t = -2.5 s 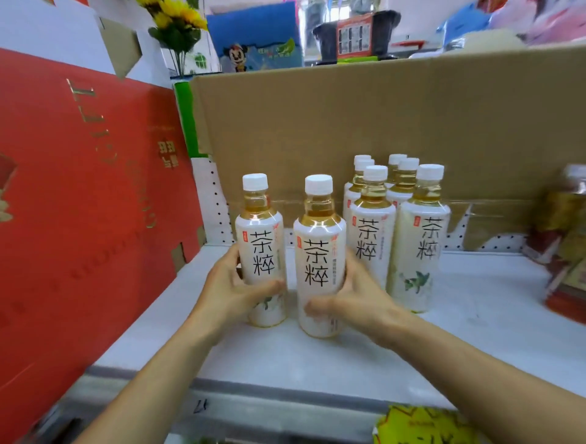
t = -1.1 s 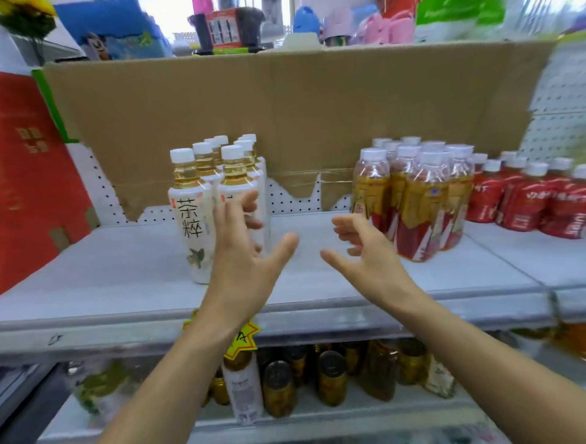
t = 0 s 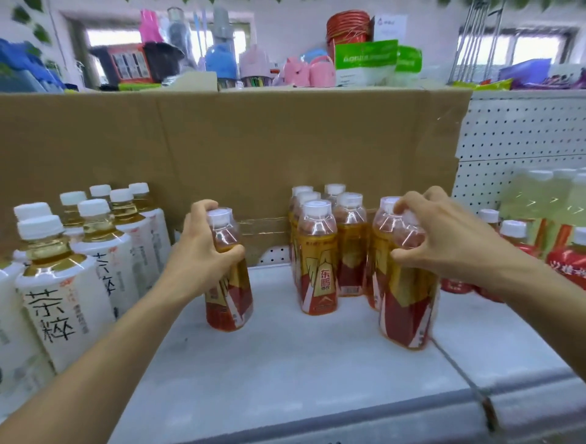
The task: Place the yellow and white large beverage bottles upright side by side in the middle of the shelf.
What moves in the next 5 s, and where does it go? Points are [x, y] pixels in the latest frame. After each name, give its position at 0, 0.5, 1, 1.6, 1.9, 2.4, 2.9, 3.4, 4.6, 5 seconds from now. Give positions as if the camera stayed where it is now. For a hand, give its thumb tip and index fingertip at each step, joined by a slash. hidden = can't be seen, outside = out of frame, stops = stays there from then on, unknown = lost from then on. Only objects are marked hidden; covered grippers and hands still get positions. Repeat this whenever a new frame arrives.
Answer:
yellow and red energy drink bottle: [227, 277] [201, 311] [201, 311] [201, 311] [201, 311] [201, 311] [201, 311] [201, 311] [217, 299] [266, 286]
yellow and red energy drink bottle: [318, 261] [318, 261] [297, 275] [279, 296] [279, 296] [279, 296] [279, 296] [282, 283] [280, 211] [280, 211]
yellow and red energy drink bottle: [302, 220] [302, 220] [302, 220] [316, 240] [298, 244] [279, 229] [287, 201] stops
yellow and red energy drink bottle: [351, 247] [351, 247] [354, 244] [356, 240] [357, 237] [359, 233] [356, 231] [349, 239] [333, 237] [333, 237]
yellow and red energy drink bottle: [382, 254] [382, 254] [382, 254] [382, 254] [382, 254] [382, 254] [382, 254] [382, 254] [385, 254] [337, 274]
yellow and red energy drink bottle: [409, 286] [440, 270] stops
left hand: [244, 245]/[221, 204] [287, 237]/[254, 178] [327, 217]/[307, 210] [316, 216]/[331, 203] [311, 199]/[280, 207] [295, 198]/[269, 208] [321, 183]/[302, 183] [295, 230]/[291, 217] [246, 235]/[240, 221] [285, 223]/[274, 208]
right hand: [387, 254]/[392, 209] [388, 208]/[383, 176] [342, 210]/[335, 199] [346, 213]/[338, 201] [345, 211]/[336, 199] [347, 210]/[337, 200] [324, 206]/[351, 202] [328, 213]/[322, 200] [379, 225]/[369, 214] [337, 245]/[309, 224]

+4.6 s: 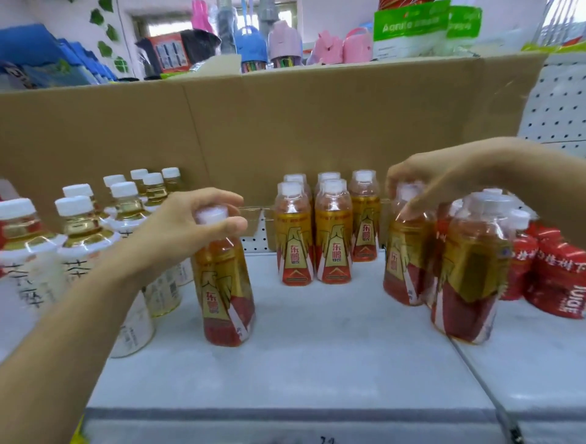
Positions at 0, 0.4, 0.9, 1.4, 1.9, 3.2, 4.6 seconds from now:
yellow and red energy drink bottle: [223, 282] [271, 272] [284, 260] [290, 252] [288, 231] stops
yellow and red energy drink bottle: [409, 249] [349, 267] [344, 257] [340, 250] [343, 239] stops
yellow and red energy drink bottle: [473, 270] [473, 270] [473, 270] [473, 270] [473, 262] [299, 291] [282, 282]
yellow and red energy drink bottle: [364, 218] [364, 218] [364, 218] [364, 218] [364, 218] [396, 240] [350, 277]
left hand: [249, 221]/[249, 207] [294, 210]/[284, 194] [311, 304]/[285, 260] [322, 291]/[278, 252] [526, 317]/[448, 250] [333, 344]/[293, 289] [533, 382]/[529, 335]
right hand: [402, 217]/[392, 204] [347, 236]/[319, 212] [318, 310]/[342, 255] [328, 308]/[347, 255] [537, 256]/[512, 257] [379, 263]/[393, 243] [528, 304]/[523, 281]

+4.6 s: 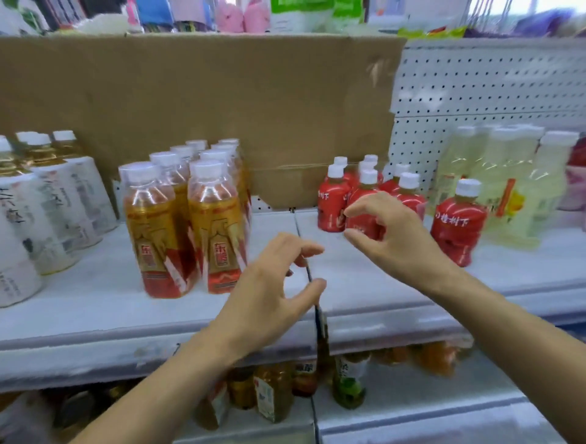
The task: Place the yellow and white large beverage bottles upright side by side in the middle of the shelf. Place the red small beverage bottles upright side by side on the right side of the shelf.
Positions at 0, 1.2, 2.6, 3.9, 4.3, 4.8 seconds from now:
small red juice bottle: [333, 200] [332, 210] [346, 199] hidden hidden hidden
small red juice bottle: hidden [375, 178] [389, 186] [400, 179] stops
small red juice bottle: [364, 206] [364, 206] [364, 206] [368, 215] stops
small red juice bottle: [407, 200] [407, 200] [407, 200] [420, 207] stops
left hand: [324, 281]/[325, 249] [351, 175]/[355, 174] [360, 175]/[355, 170] [377, 189]/[384, 179] [377, 189]/[390, 179] [374, 190]/[384, 176]
right hand: [345, 234]/[345, 217] [365, 164]/[351, 157] [375, 174]/[385, 172] [414, 194]/[398, 188] [404, 193]/[414, 187] [398, 191]/[418, 183]

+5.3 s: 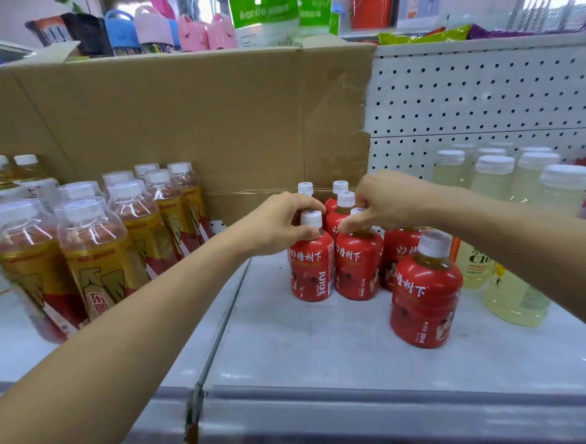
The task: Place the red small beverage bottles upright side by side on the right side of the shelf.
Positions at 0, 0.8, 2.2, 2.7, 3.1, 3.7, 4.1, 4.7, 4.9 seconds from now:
small red juice bottle: [311, 261] [312, 255] [314, 285] [312, 281] [320, 292] stops
small red juice bottle: [358, 259] [359, 257] [354, 239] [354, 239] [354, 239] [354, 239] [354, 239] hidden hidden
small red juice bottle: [426, 293] [426, 293] [392, 284] [374, 285] [386, 290] stops
pale yellow C100 bottle: [481, 233] [481, 233] [481, 233] [481, 233] [481, 233] [481, 231] [466, 243] [445, 256] [445, 256]
pale yellow C100 bottle: [533, 256] [533, 256] [533, 256] [533, 256] [533, 256] outside stops
pale yellow C100 bottle: hidden hidden hidden hidden hidden [538, 224] [538, 224] [579, 218] outside
left hand: [318, 231]/[326, 212] [324, 225]/[323, 210] [342, 325]/[308, 262] [330, 319]/[307, 260] [430, 350]/[398, 267] [515, 185]/[468, 151] [511, 186]/[490, 166] [506, 141]/[479, 129] [484, 162]/[464, 146]
right hand: [336, 228]/[378, 214] [344, 228]/[364, 219] [361, 303]/[404, 255] [354, 315]/[377, 258] [492, 277]/[532, 241] [562, 256]/outside outside [547, 173]/[529, 161] [580, 170]/[566, 164]

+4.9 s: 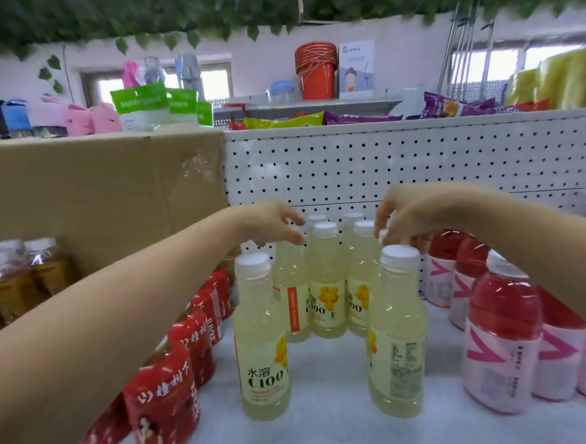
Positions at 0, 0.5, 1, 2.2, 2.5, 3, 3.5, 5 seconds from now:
pale yellow C100 bottle: [261, 341] [261, 341] [261, 341] [261, 341] [261, 341] [261, 341] [261, 341] [320, 336]
pale yellow C100 bottle: [397, 334] [397, 334] [397, 334] [384, 323] [386, 320] [381, 308] [380, 307] [388, 321]
pale yellow C100 bottle: [389, 240] [425, 286] [425, 286] [425, 286] [425, 286] [425, 286] [425, 286] [417, 337]
pale yellow C100 bottle: [291, 288] [291, 288] [289, 289] [335, 316] [336, 311] [340, 308] [340, 311] [360, 339]
left hand: [309, 239]/[306, 220] [336, 245]/[338, 225] [311, 249]/[305, 234] [344, 268]/[346, 249] [334, 266]/[346, 249] [341, 261]/[349, 239] [338, 261]/[349, 239] [376, 403]/[320, 334]
right hand: [388, 247]/[382, 240] [357, 247]/[347, 225] [354, 221]/[355, 216] [355, 266]/[379, 251] [367, 275]/[357, 248] [364, 266]/[358, 238] [357, 264]/[374, 243] [393, 397]/[406, 336]

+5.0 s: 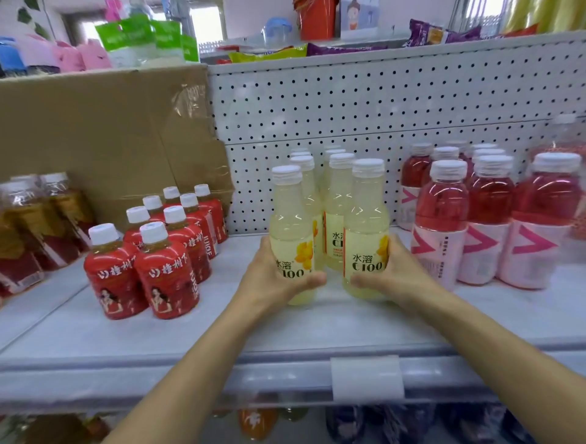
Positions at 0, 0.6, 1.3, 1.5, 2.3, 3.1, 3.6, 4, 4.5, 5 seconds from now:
pale yellow C100 bottle: [292, 238] [310, 231] [358, 236] stops
pale yellow C100 bottle: [367, 233] [356, 231] [381, 234] stops
pink vitamin water bottle: [440, 227] [440, 227] [440, 227] [440, 231] [409, 255] [409, 255] [409, 255] [409, 255] [409, 255] [453, 239]
pink vitamin water bottle: [485, 222] [485, 222] [485, 222] [485, 222] [506, 222] [482, 208] [485, 204] [491, 204] outside outside
pink vitamin water bottle: [538, 224] [538, 224] [538, 224] [545, 225] outside outside outside outside outside [565, 229]
pink vitamin water bottle: hidden hidden [501, 169] [501, 169] [512, 206] [534, 204] stops
left hand: [330, 278]/[292, 237] [328, 286]/[303, 248] [512, 207]/[431, 153] [477, 192]/[455, 159] [516, 182]/[496, 174] [475, 173]/[476, 162] [489, 173]/[448, 164] [474, 173]/[470, 156] [497, 164]/[472, 119] [534, 271]/[470, 228]
right hand: [348, 280]/[364, 239] [334, 290]/[353, 251] [569, 167]/outside [533, 180]/[530, 143] [486, 167]/[473, 165] [514, 172]/[498, 165] [517, 170]/[498, 166] [510, 171]/[492, 156] [572, 158]/outside [543, 264]/[548, 223]

